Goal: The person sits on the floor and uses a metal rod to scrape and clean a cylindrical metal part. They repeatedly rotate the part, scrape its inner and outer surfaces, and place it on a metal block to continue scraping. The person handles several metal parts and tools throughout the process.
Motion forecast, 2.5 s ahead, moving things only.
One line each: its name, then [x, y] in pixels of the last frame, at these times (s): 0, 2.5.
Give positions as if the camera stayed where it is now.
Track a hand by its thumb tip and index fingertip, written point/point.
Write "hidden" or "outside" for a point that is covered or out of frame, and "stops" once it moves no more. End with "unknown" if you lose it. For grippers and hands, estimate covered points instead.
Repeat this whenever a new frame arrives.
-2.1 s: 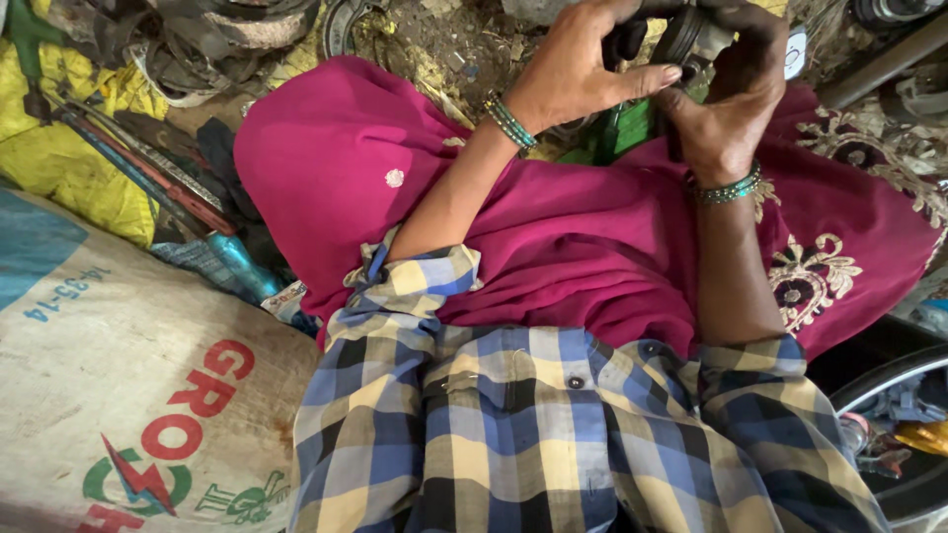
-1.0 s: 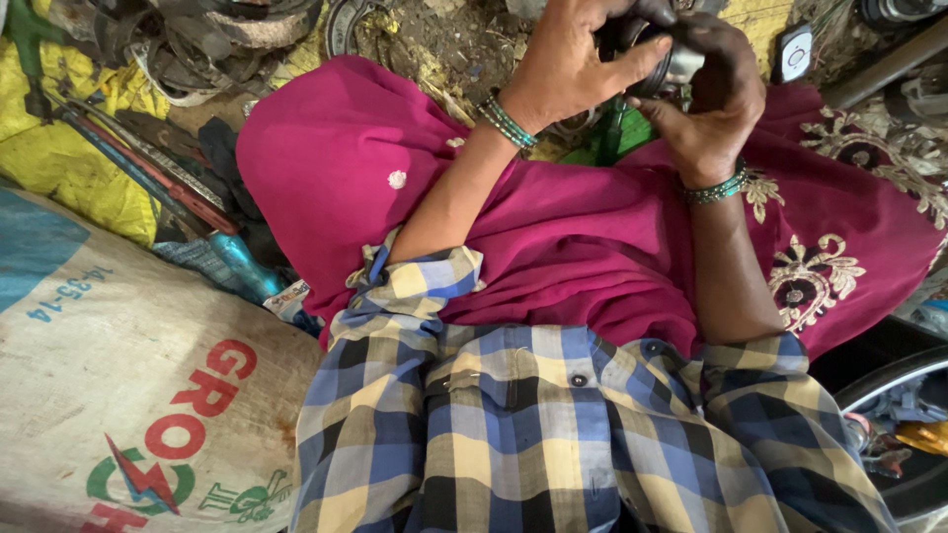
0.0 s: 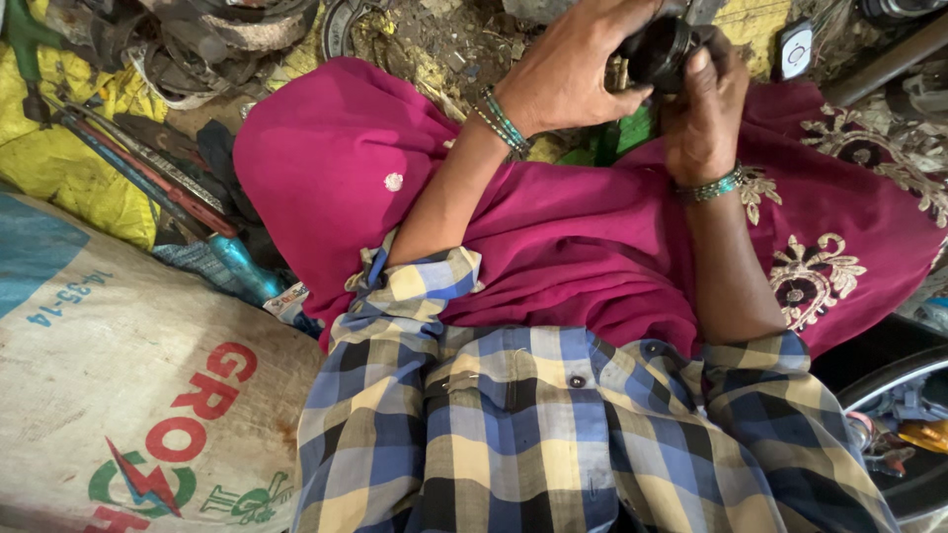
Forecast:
left hand: [646, 94]/[665, 1] outside
right hand: [704, 56]/[688, 29] outside

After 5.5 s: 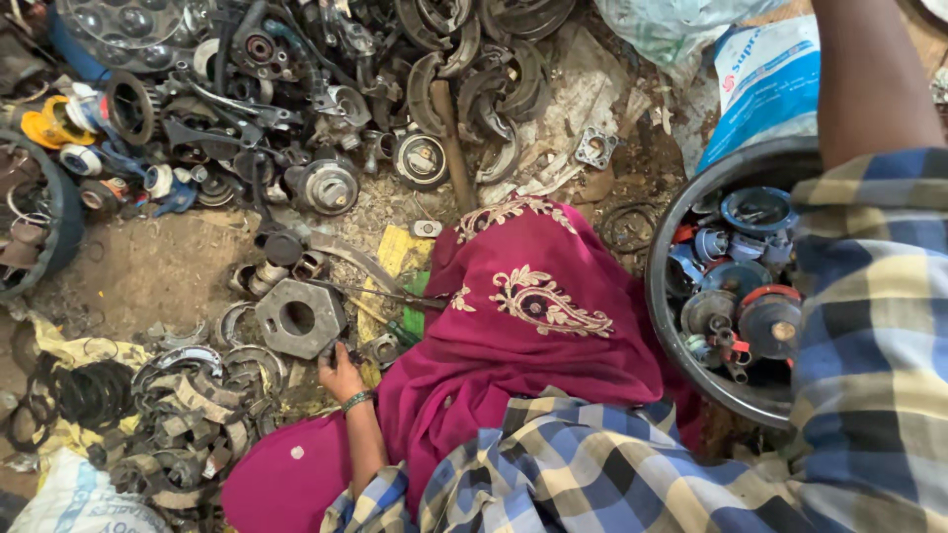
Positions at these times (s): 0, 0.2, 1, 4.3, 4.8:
thin metal rod tool with dark handle: [407, 299] [407, 299] [407, 299] [370, 263] [378, 263]

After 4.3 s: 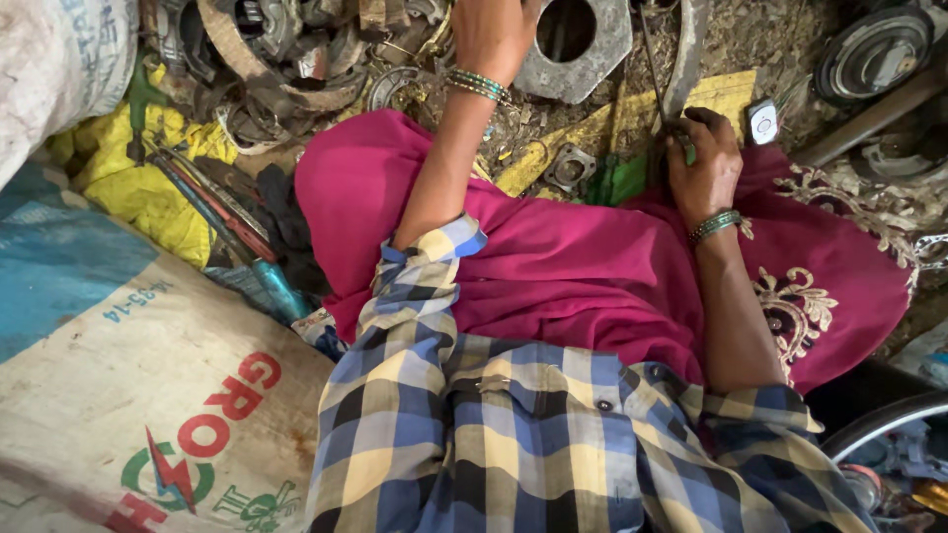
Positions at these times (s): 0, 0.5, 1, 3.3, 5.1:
thin metal rod tool with dark handle: [656, 81] [666, 94] [775, 90] [742, 110] [742, 110]
right hand: [670, 131]/[676, 113] [664, 129]/[677, 108] [739, 99]/[788, 79] outside outside

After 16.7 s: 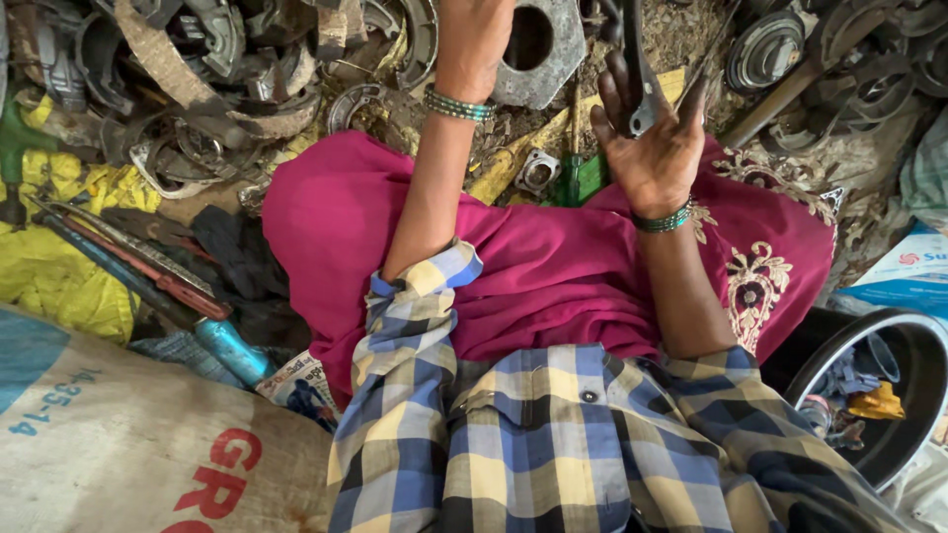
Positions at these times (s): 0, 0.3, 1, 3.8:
black metal lever: [637, 67] [635, 69] [697, 68] outside
right hand: [708, 82]/[635, 53] [735, 81]/[641, 49] [639, 114]/[646, 85] outside

